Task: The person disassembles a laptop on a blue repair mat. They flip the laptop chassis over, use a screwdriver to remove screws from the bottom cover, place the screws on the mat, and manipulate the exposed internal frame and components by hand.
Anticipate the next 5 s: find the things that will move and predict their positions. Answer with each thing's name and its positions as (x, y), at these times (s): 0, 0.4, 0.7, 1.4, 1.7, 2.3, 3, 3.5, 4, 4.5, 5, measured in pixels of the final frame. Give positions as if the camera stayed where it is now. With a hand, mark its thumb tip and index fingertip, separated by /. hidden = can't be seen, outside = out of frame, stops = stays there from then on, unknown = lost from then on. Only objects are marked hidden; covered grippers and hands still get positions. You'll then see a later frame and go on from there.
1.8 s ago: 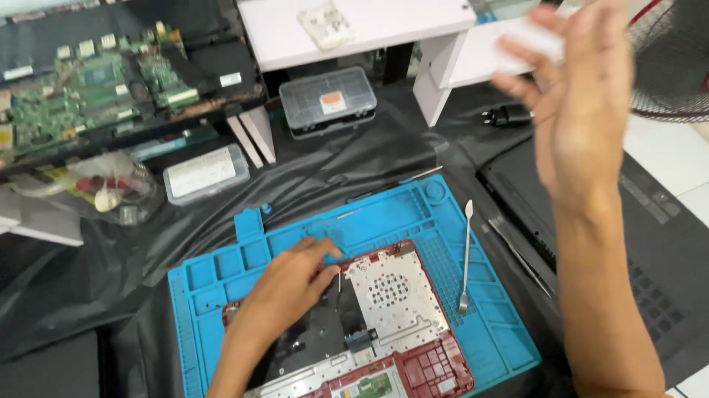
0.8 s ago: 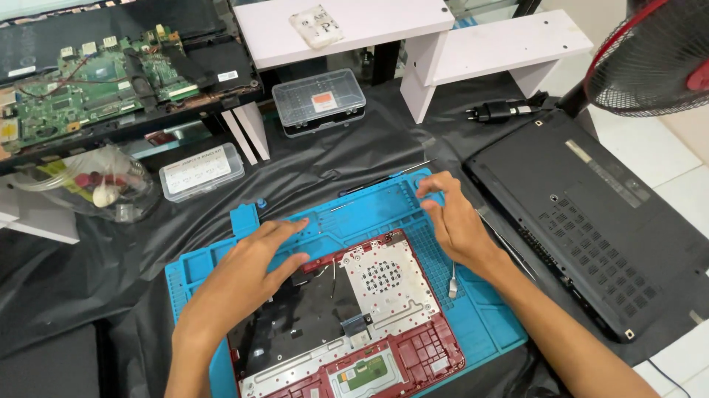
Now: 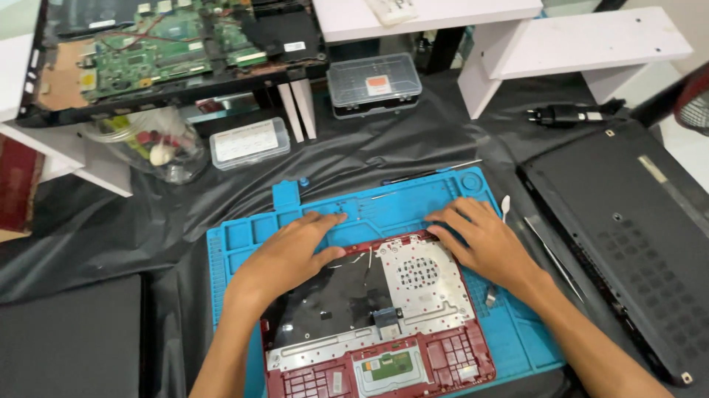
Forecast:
left hand: (342, 252)/(339, 216) (331, 247)/(332, 208) (268, 228)/(269, 197) (213, 292)/(223, 269) (225, 281)/(220, 275) (241, 284)/(233, 279) (236, 245)/(232, 237) (402, 225)/(403, 219) (424, 197)/(426, 190) (404, 196)/(414, 188) (394, 219)/(420, 191)
right hand: (434, 236)/(433, 222) (435, 242)/(435, 230) (429, 241)/(426, 231) (426, 238)/(422, 225) (429, 239)/(425, 225) (426, 245)/(423, 228) (613, 144)/outside (495, 212)/(486, 187) (503, 211)/(494, 187) (498, 214)/(487, 191) (497, 215)/(487, 194)

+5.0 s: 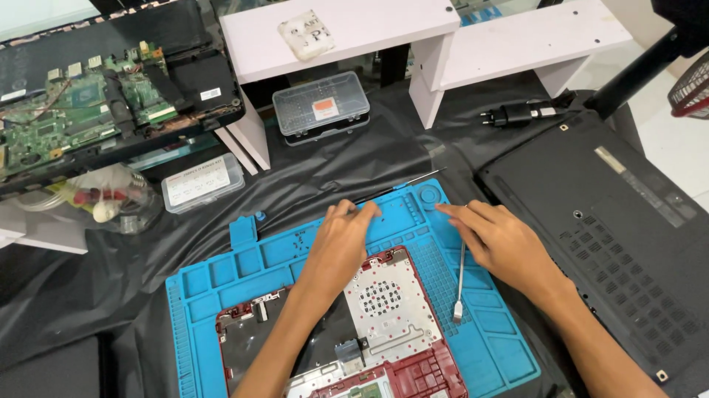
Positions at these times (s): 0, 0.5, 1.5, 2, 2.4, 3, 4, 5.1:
thin black and blue screwdriver: (394, 188) (394, 188) (394, 188) (383, 192) (382, 170) hidden hidden hidden
left hand: (353, 242)/(375, 212) (350, 266)/(370, 229) (362, 237)/(348, 217) (364, 234)/(340, 192) (365, 234)/(349, 200) (365, 231)/(346, 191) (364, 239)/(344, 195) (361, 233)/(341, 203)
right hand: (454, 229)/(441, 208) (446, 238)/(431, 215) (427, 234)/(417, 218) (400, 190)/(388, 180) (387, 174)/(389, 161) (334, 171)/(356, 209) (334, 175)/(374, 223) (373, 206)/(383, 199)

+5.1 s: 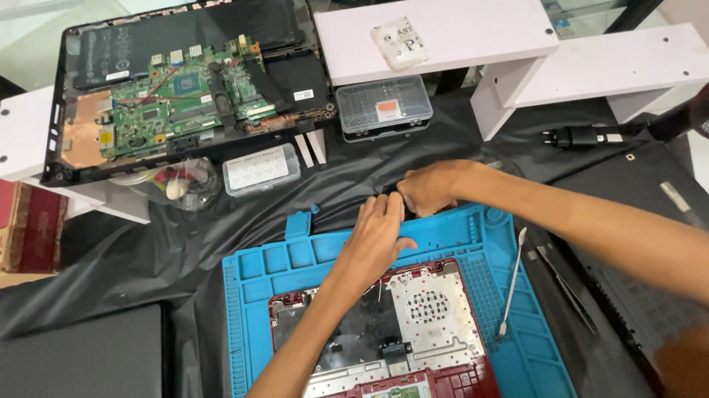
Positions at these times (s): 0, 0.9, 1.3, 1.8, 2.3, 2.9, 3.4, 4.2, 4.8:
thin black and blue screwdriver: hidden (416, 183) (434, 187) (420, 185) (448, 181) stops
left hand: (414, 245)/(400, 214) (415, 244)/(400, 217) (406, 246)/(395, 218) (380, 227)/(378, 218) (372, 228)/(369, 223) (355, 230)/(358, 224) (356, 228)/(356, 224) (348, 231)/(354, 222) (354, 232)/(356, 225)
right hand: (426, 218)/(435, 211) (428, 197)/(431, 193) (436, 190)/(430, 187) (429, 199)/(424, 191) (423, 206)/(427, 198) (432, 242)/(428, 254) (419, 239)/(418, 246) (464, 222)/(459, 203) (462, 219)/(460, 204)

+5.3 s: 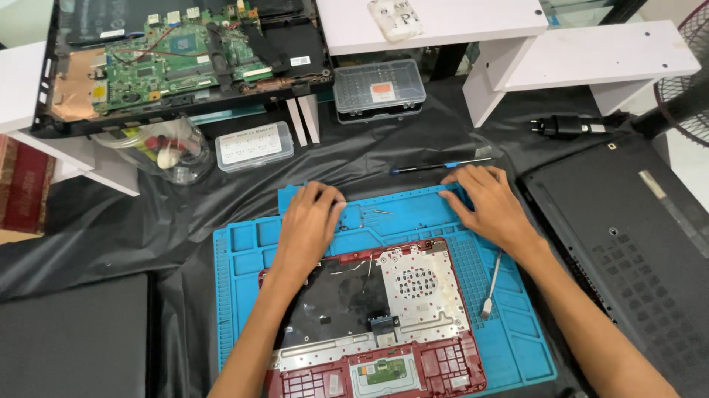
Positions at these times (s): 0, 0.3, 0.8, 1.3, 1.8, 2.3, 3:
left hand: (340, 205)/(338, 197) (294, 206)/(296, 191) (246, 248)/(257, 233) (260, 255)/(246, 271) (243, 257)/(237, 262) (253, 280)/(248, 285) (261, 276)/(252, 272)
right hand: (445, 197)/(449, 184) (455, 193)/(450, 178) (488, 199)/(482, 183) (494, 202)/(489, 172) (449, 230)/(443, 214) (430, 249)/(433, 228) (441, 251)/(446, 244)

